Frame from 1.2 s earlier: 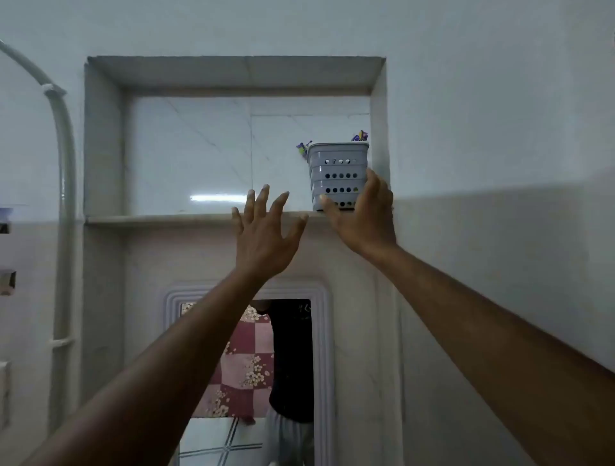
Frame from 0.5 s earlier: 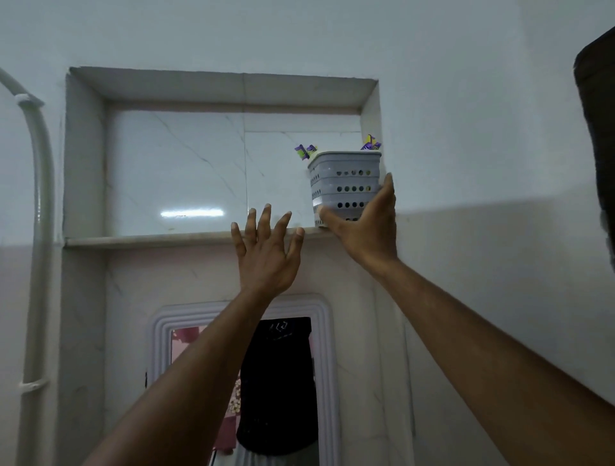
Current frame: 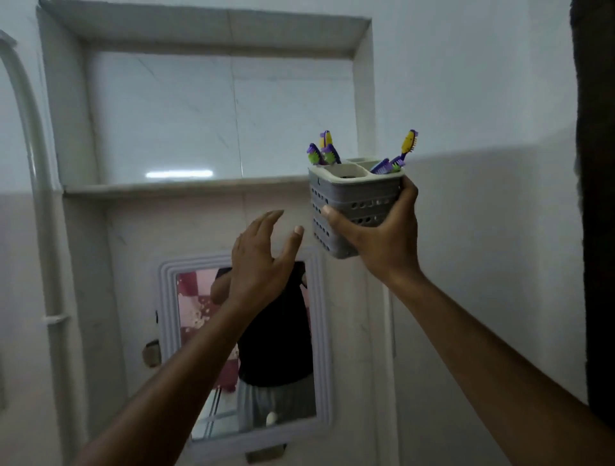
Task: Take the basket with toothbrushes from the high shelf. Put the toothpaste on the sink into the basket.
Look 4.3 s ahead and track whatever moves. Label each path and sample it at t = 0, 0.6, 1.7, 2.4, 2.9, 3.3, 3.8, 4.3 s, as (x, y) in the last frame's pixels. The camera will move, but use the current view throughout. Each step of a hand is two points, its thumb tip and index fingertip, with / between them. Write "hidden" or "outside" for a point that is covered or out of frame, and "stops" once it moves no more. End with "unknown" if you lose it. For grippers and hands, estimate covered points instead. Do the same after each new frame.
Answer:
grey perforated basket with toothbrushes: (354, 208) (341, 423) outside outside outside outside outside outside
left hand: (297, 230)/(281, 210) (293, 418)/(278, 390) outside outside outside outside outside outside
right hand: (327, 210)/(390, 174) (316, 434)/(378, 375) outside outside outside outside outside outside

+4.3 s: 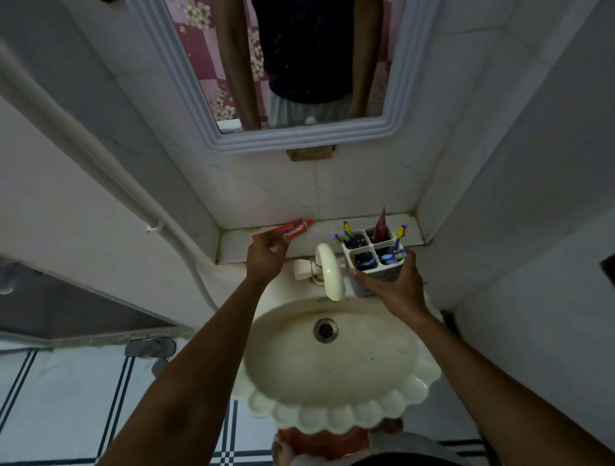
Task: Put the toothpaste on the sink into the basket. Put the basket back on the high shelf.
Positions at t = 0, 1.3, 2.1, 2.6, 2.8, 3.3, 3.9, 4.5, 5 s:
grey perforated basket with toothbrushes: (372, 259) (374, 267) (381, 268) (382, 267) (388, 256) (477, 158) hidden hidden hidden
red and purple toothpaste tube with white cap: (381, 229) (381, 229) (381, 229) (386, 224) (397, 203) (494, 31) hidden hidden hidden
orange-red toothpaste tube: (286, 232) (354, 230) (369, 257) (369, 250) (375, 231) (470, 60) hidden hidden hidden
left hand: (287, 242)/(285, 240) (348, 221)/(343, 217) (357, 247)/(355, 247) (344, 233)/(332, 226) (339, 234)/(320, 215) (360, 121)/(324, 75) unknown
right hand: (353, 277)/(389, 247) (351, 277)/(390, 253) (351, 284)/(394, 253) (357, 275)/(402, 241) (362, 262)/(413, 228) (432, 133)/(541, 70) unknown

